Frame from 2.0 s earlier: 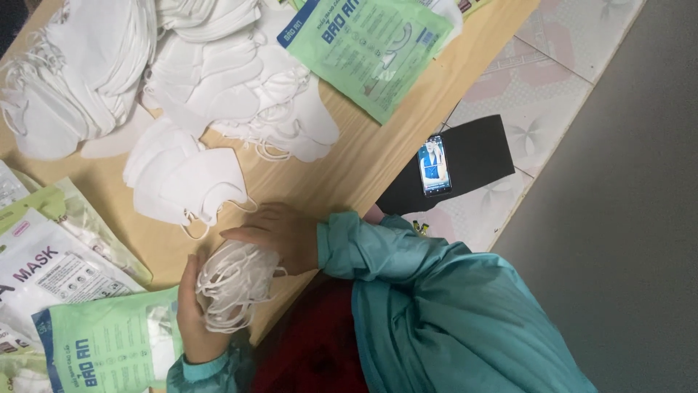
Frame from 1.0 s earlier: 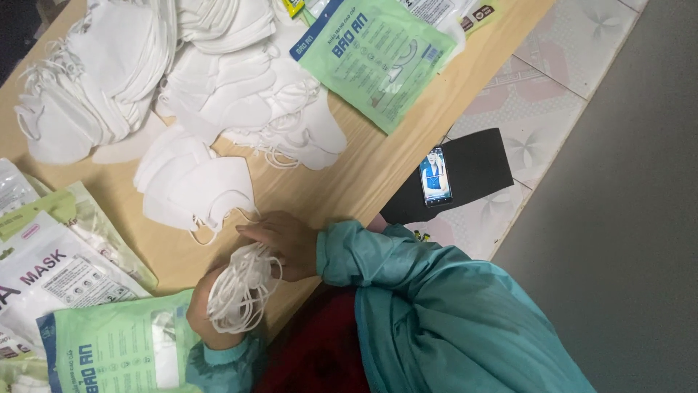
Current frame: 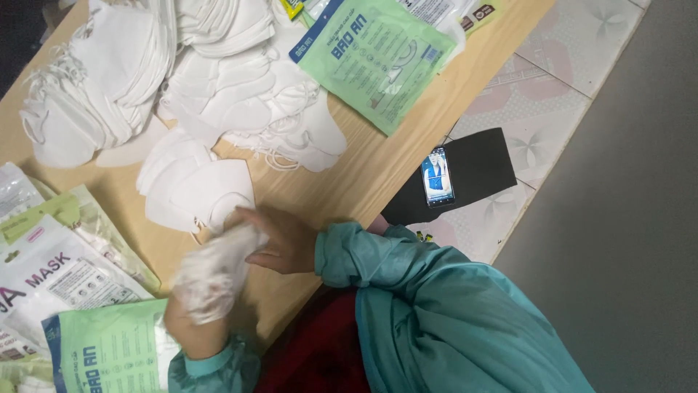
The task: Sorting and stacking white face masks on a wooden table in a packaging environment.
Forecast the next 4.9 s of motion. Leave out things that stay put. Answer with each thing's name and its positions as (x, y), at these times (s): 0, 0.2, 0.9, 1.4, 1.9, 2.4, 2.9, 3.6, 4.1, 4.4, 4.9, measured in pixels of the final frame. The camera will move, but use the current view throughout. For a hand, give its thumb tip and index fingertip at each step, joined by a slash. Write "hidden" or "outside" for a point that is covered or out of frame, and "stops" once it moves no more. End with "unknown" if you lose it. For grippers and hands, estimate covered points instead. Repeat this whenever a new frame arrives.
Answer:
bundle of white face masks: (218, 271) (216, 248) (222, 256) (216, 259) (218, 258) (217, 258) (205, 271) (214, 261) (215, 263) (218, 261) (221, 260)
left hand: (225, 264)/(203, 250) (192, 250)/(204, 244) (191, 263)/(201, 235) (196, 262)/(216, 236) (191, 259)/(213, 235) (196, 261)/(219, 236) (190, 266)/(211, 241) (181, 263)/(205, 240) (188, 263)/(194, 245) stops
right hand: (244, 264)/(226, 218) (252, 241)/(246, 212) (241, 234)/(231, 213) (233, 240)/(223, 236) (230, 250)/(218, 234) (228, 239)/(220, 229) (215, 267)/(202, 247) (231, 240)/(215, 230) (223, 253)/(210, 234) (225, 250)/(212, 229) (230, 244)/(215, 238)

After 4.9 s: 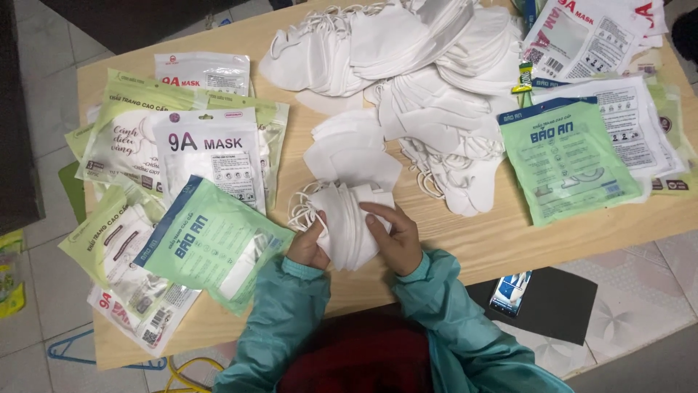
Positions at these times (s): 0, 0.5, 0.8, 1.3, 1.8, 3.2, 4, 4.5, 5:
bundle of white face masks: (349, 225) (348, 223) (350, 222) (347, 222) (349, 222) (346, 221) (390, 245) (373, 248) (358, 256)
left hand: (322, 209)/(334, 202) (321, 209)/(332, 202) (322, 210)/(332, 200) (321, 208)/(334, 198) (321, 209)/(333, 202) (322, 211)/(334, 202) (385, 244)/(374, 226) (380, 265)/(341, 207) (370, 248)/(354, 221)
right hand: (368, 219)/(363, 207) (369, 219)/(363, 206) (360, 225)/(363, 204) (363, 225)/(366, 201) (368, 221)/(363, 207) (366, 224)/(370, 198) (408, 295)/(409, 211) (378, 255)/(389, 217) (379, 259)/(391, 218)

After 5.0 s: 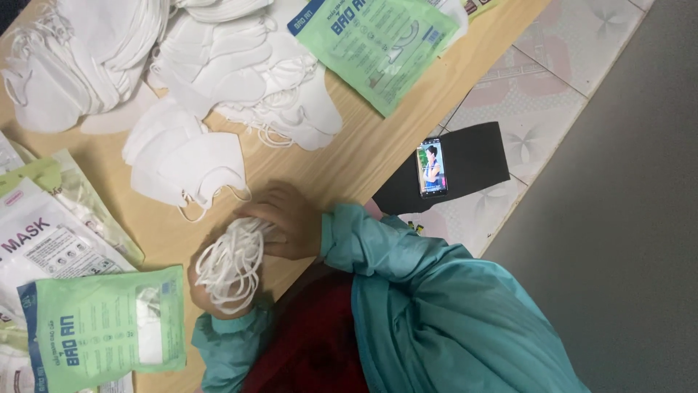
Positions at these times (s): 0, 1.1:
bundle of white face masks: (234, 262) (249, 259)
left hand: (254, 240)/(217, 228) (254, 241)/(236, 224)
right hand: (249, 255)/(234, 210) (243, 237)/(235, 216)

